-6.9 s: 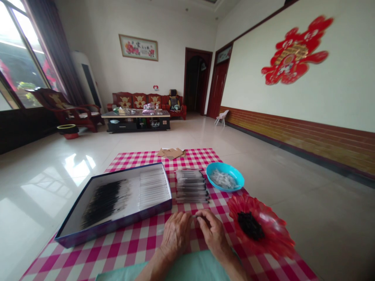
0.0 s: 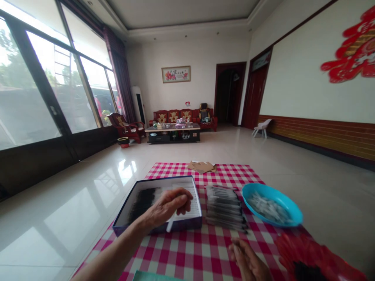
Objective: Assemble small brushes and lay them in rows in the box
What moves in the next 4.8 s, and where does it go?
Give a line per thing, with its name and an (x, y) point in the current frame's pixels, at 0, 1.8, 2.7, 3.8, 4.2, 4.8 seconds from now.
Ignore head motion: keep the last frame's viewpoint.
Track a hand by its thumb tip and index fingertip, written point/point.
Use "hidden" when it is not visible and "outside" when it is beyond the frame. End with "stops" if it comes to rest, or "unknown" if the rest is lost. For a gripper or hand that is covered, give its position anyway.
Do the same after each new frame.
translucent pen barrel: (175, 212) (222, 252) (220, 254) (219, 268) (219, 265) (181, 199)
small clear plastic cap: (169, 227) (236, 244) (233, 248) (270, 202) hidden hidden
left hand: (186, 198)/(191, 202) (233, 255)/(238, 243) (226, 257)/(229, 265) (226, 262)/(228, 268) (222, 254)/(227, 277) (186, 198)/(190, 198)

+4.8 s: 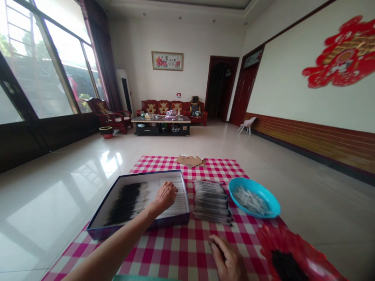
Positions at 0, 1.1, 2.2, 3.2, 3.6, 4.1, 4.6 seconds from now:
translucent pen barrel: hidden (205, 235) (202, 240) (199, 238) stops
left hand: (174, 194)/(178, 194) (212, 245)/(216, 243) (209, 244)/(211, 250) (207, 240)/(209, 243) stops
right hand: (213, 247)/(209, 239) (222, 243)/(216, 235) (219, 240)/(215, 238) (217, 242)/(214, 235) (218, 238)/(214, 236) (216, 241)/(216, 227) (220, 241)/(217, 234)

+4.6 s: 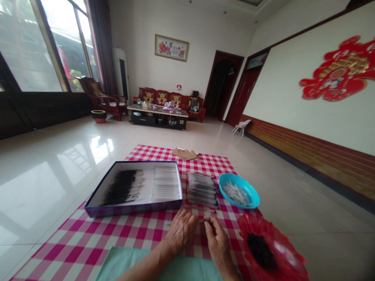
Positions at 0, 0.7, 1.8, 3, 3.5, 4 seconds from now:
translucent pen barrel: (187, 222) (185, 220) (173, 225) (118, 174) (116, 171) (172, 211)
thin black pen refill: hidden hidden (201, 225) (132, 172) (129, 171) hidden
small black pen tip: (206, 221) (256, 235) hidden hidden hidden hidden
left hand: (195, 222)/(196, 226) (195, 221)/(197, 224) (191, 228)/(188, 230) (135, 172)/(136, 176) (137, 172)/(136, 168) (184, 190)/(187, 188)
right hand: (207, 223)/(205, 218) (260, 234)/(257, 229) (223, 225)/(217, 224) unknown

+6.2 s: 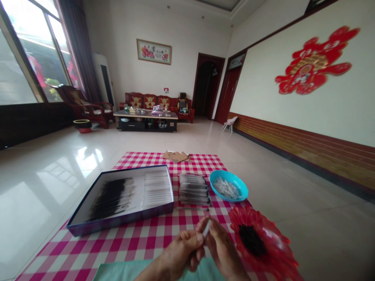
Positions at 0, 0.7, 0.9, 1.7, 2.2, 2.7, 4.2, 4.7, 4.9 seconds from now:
translucent pen barrel: (200, 240) (187, 235) (184, 253) (177, 241) (178, 238) (151, 189) hidden hidden hidden
small clear plastic cap: (207, 227) (198, 223) (206, 216) (226, 186) hidden hidden hidden hidden hidden
left hand: (203, 236)/(203, 251) (195, 231)/(197, 236) (194, 235)/(194, 250) (182, 230)/(185, 235) (182, 230)/(186, 233) (159, 188)/(163, 186) (190, 225)/(194, 221) (177, 226)/(182, 227) (180, 225)/(186, 222)

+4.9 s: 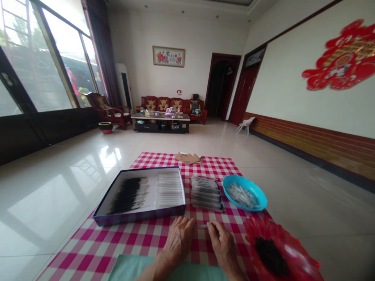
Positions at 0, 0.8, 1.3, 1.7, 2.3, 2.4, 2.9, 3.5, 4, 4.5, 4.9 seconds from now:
translucent pen barrel: (196, 226) (194, 224) (188, 224) (188, 225) (189, 225) (189, 225) (188, 225) (187, 225) (185, 226) (188, 226) (189, 228)
small black pen tip: hidden hidden hidden (205, 224) (205, 223) (205, 223) (205, 222) (210, 221) (242, 222) hidden hidden
left hand: (191, 228)/(197, 225) (200, 225)/(200, 228) (198, 224)/(200, 227) (198, 224)/(199, 227) (198, 224)/(199, 228) (198, 224)/(200, 228) (198, 224)/(200, 228) (197, 222)/(199, 227) (197, 223)/(199, 226) (199, 224)/(202, 229) (202, 229)/(204, 231)
right hand: (209, 224)/(207, 225) (208, 223)/(206, 221) (208, 222)/(206, 224) (207, 224)/(207, 217) (207, 224)/(206, 216) (208, 222)/(206, 217) (207, 223)/(207, 214) (211, 224)/(208, 220) (241, 224)/(238, 220) (228, 230)/(224, 223) (210, 229)/(208, 227)

